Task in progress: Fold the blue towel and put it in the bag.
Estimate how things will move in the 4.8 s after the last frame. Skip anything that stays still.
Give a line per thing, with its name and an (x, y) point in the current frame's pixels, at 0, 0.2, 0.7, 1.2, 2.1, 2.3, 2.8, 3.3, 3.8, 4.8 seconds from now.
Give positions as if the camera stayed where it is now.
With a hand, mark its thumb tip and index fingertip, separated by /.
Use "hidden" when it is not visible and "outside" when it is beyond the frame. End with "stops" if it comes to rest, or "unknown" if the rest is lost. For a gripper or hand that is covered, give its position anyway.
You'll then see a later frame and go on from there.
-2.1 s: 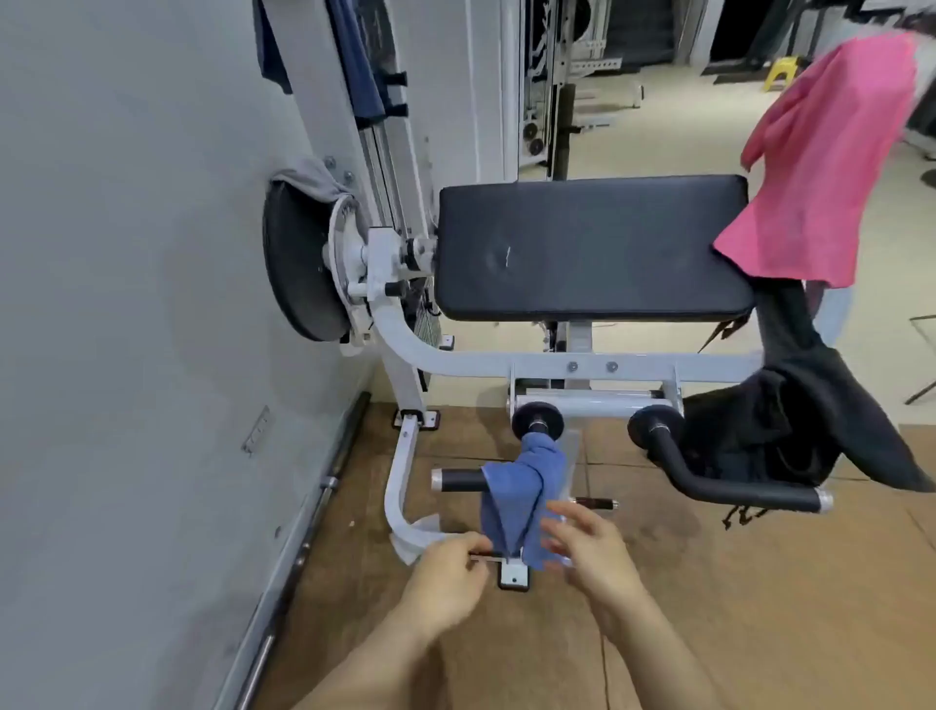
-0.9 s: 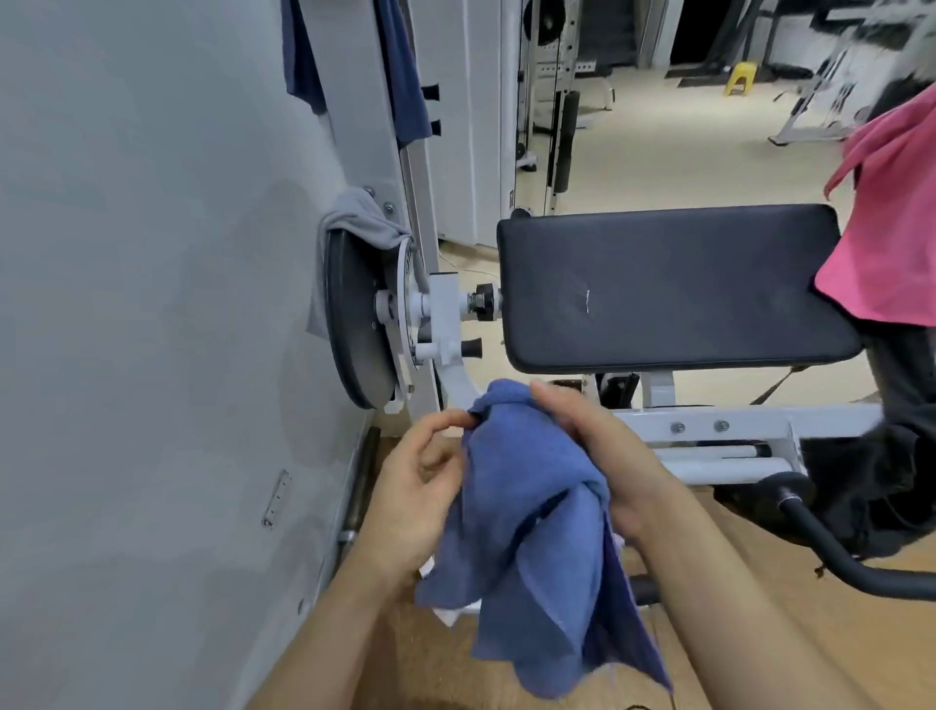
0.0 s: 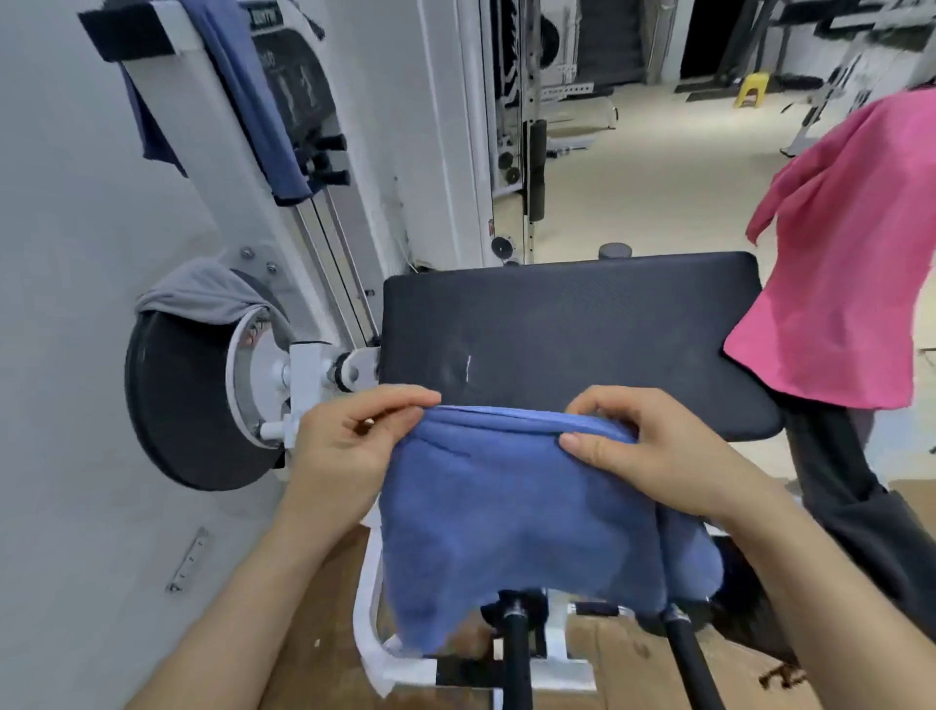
blue towel: (534, 512) (618, 435) (514, 408) (506, 209) (514, 322) (539, 318) (591, 334) (617, 331) (642, 339) (539, 338)
left hand: (410, 410)/(438, 399) (503, 394)/(515, 391) (421, 372)/(398, 399) (371, 269)/(382, 257) (616, 374)/(621, 360) (631, 373)/(635, 376) (699, 263)/(704, 238) (696, 255)/(690, 256) (733, 263)/(748, 250) (434, 388)/(421, 372)
right hand: (559, 440)/(564, 440) (619, 367)/(627, 380) (612, 324)/(614, 328) (692, 178)/(668, 157) (695, 313)/(702, 306) (716, 338)/(712, 341) (699, 369)/(722, 377) (740, 382)/(751, 386) (781, 398)/(778, 391) (464, 293)/(459, 262)

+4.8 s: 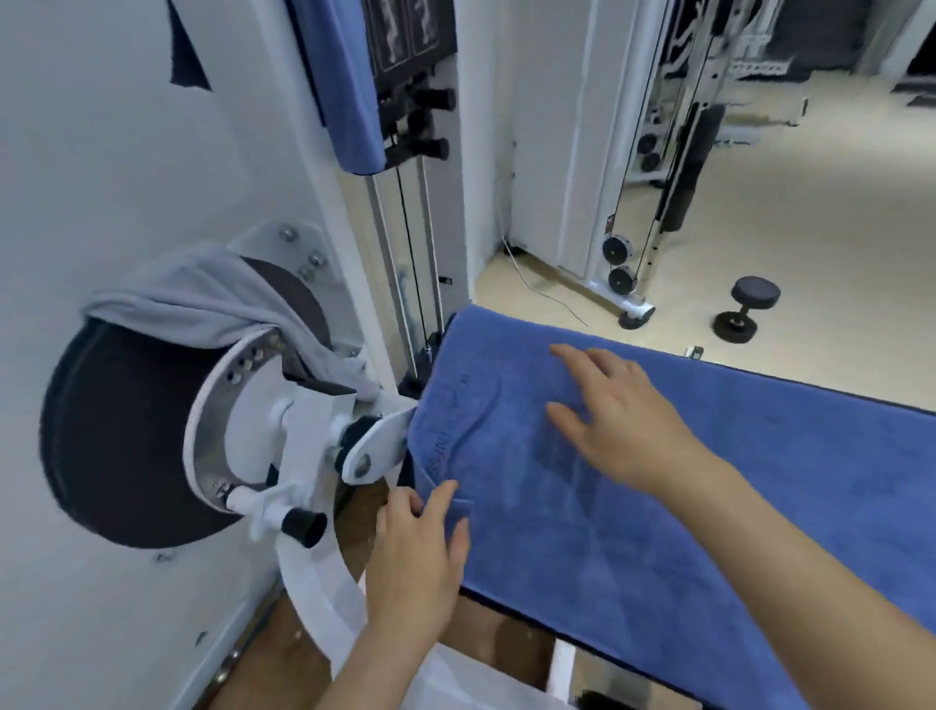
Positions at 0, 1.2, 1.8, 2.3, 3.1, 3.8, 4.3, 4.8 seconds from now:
blue towel: (658, 520) (587, 473) (831, 555) (856, 591) (591, 482) (591, 483) (634, 496) (642, 505)
left hand: (467, 517)/(455, 480) (449, 519)/(452, 495) outside (670, 592)/(655, 592) (535, 581)/(536, 574) (566, 621)/(595, 574) outside/(739, 672) outside
right hand: (552, 398)/(558, 338) (507, 297)/(500, 305) outside (712, 388)/(710, 351) (628, 347)/(613, 316) (728, 415)/(735, 416) (855, 424)/(844, 426) (876, 444)/(866, 436)

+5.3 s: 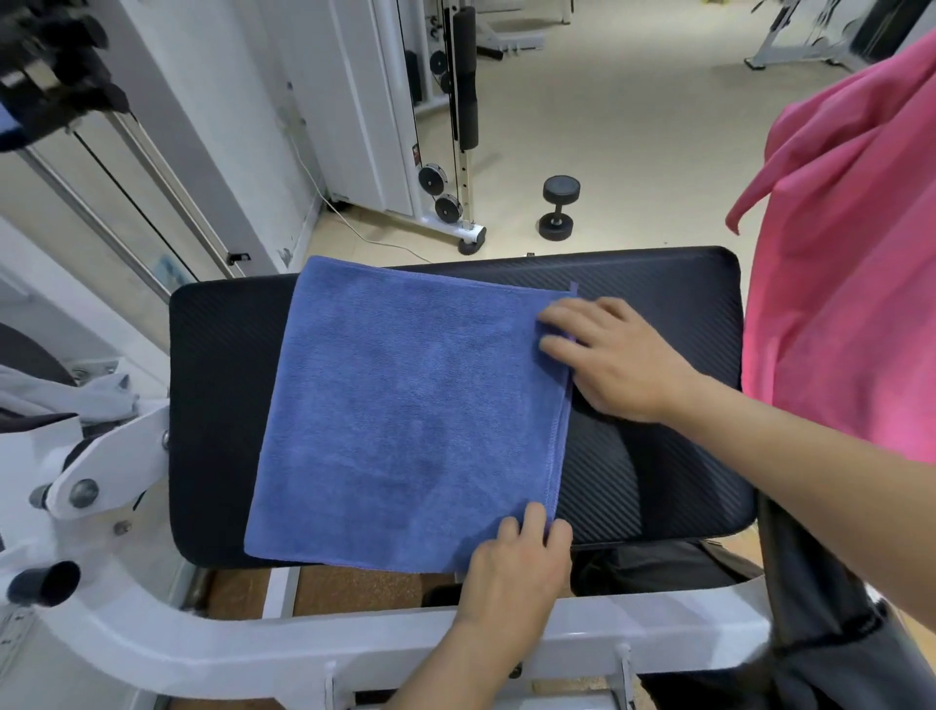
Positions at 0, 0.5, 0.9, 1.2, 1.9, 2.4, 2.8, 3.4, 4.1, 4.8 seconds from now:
blue towel: (417, 417) (373, 400) (230, 688) outside outside (372, 502) (410, 399) (403, 390) (407, 414) (412, 417)
left hand: (524, 610)/(547, 569) (280, 526)/(333, 521) outside outside outside (147, 393)/(180, 382) (230, 262)/(253, 254) (242, 435)/(254, 419) (258, 464)/(248, 442) (287, 482)/(293, 450)
right hand: (582, 364)/(556, 345) (531, 381)/(522, 377) (434, 496)/(389, 523) outside outside (560, 349)/(551, 355) (541, 241)/(525, 245) (549, 393)/(528, 377) (544, 431)/(543, 419) (540, 441)/(528, 404)

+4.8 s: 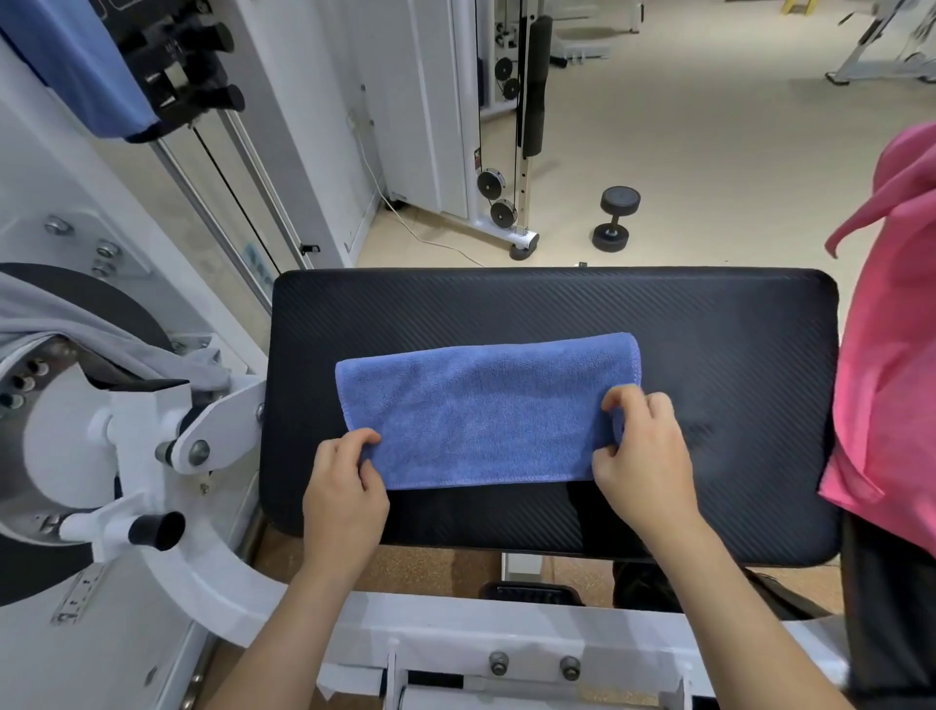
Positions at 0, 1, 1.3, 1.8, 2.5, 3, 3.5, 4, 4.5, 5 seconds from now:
blue towel: (490, 413) (493, 405) (495, 405) (489, 408) (411, 436) (443, 456) (480, 524) (484, 512) (483, 512) (490, 518)
left hand: (368, 462)/(375, 432) (474, 416)/(472, 372) (461, 413)/(449, 362) (387, 405)/(370, 396) (396, 458)/(409, 419) (440, 409)/(449, 367) (450, 513)/(412, 541) (447, 447)/(446, 444) (446, 450)/(444, 409) (424, 495)/(448, 475)
right hand: (615, 449)/(605, 411) (496, 400)/(494, 359) (493, 405)/(492, 350) (489, 404)/(472, 354) (401, 378)/(383, 418) (493, 406)/(491, 434) (448, 445)/(465, 443) (523, 459)/(529, 451) (520, 459)/(532, 425) (517, 492)/(540, 469)

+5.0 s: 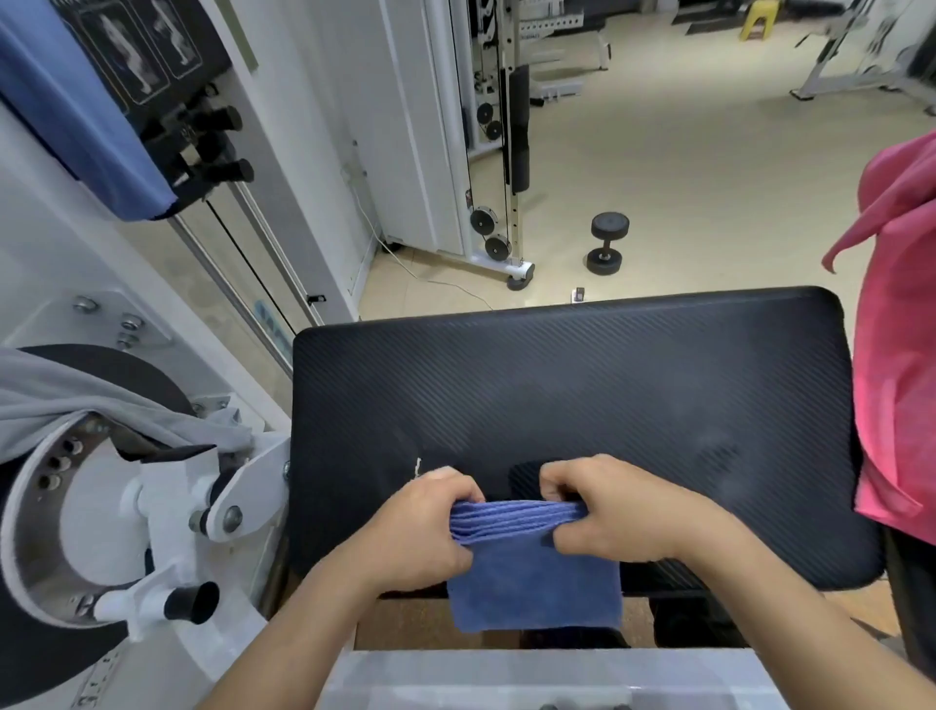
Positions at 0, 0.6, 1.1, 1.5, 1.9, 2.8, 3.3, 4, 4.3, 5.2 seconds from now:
blue towel: (529, 564) (506, 486) (505, 462) (508, 455) (514, 528) outside hidden outside outside outside
left hand: (459, 543)/(482, 522) (458, 548)/(466, 519) (458, 469)/(459, 473) (464, 450)/(435, 413) (476, 493)/(453, 467) outside unknown
right hand: (554, 534)/(575, 508) (565, 532)/(560, 527) (544, 465)/(555, 475) (541, 448)/(566, 403) (558, 556)/(545, 497) outside unknown

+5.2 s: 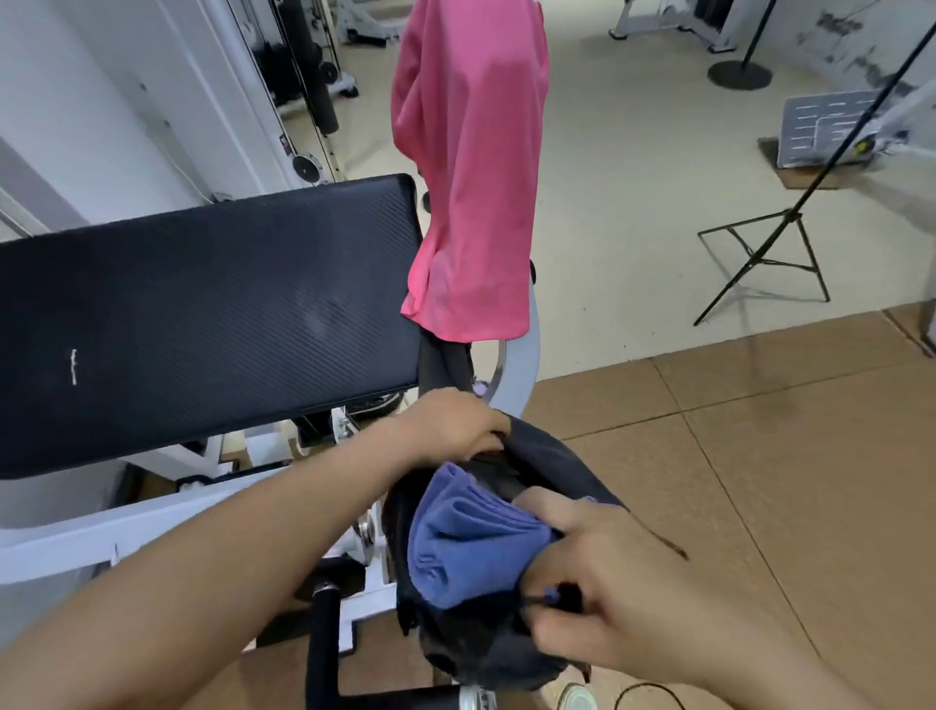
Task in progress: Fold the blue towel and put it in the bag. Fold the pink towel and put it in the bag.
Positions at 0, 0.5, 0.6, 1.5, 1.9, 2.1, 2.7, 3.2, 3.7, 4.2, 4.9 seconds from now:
blue towel: (471, 539) (451, 500) (415, 520) (498, 410) (376, 352) (392, 360) (471, 351) (460, 529) hidden hidden hidden
black canvas bag: (497, 586) (474, 580) (454, 586) (479, 555) (487, 570) (477, 568) (486, 558) (489, 555) (489, 551) (499, 543) (586, 483)
left hand: (501, 432)/(497, 424) (402, 462)/(406, 505) (385, 450)/(406, 478) (385, 537)/(402, 510) (452, 519)/(437, 501) (358, 528)/(356, 526) (395, 515)/(401, 492) (342, 511)/(361, 496) (351, 502)/(372, 497) (394, 540)/(385, 556) (626, 541)/(599, 513)
right hand: (529, 610)/(561, 617) (484, 586)/(506, 601) (441, 616)/(463, 613) (486, 435)/(464, 426) (447, 403)/(431, 398) (442, 407)/(453, 389) (488, 379)/(457, 365) (501, 535)/(491, 519) (481, 557)/(473, 569) (538, 579)/(562, 562) (585, 449)/(617, 458)

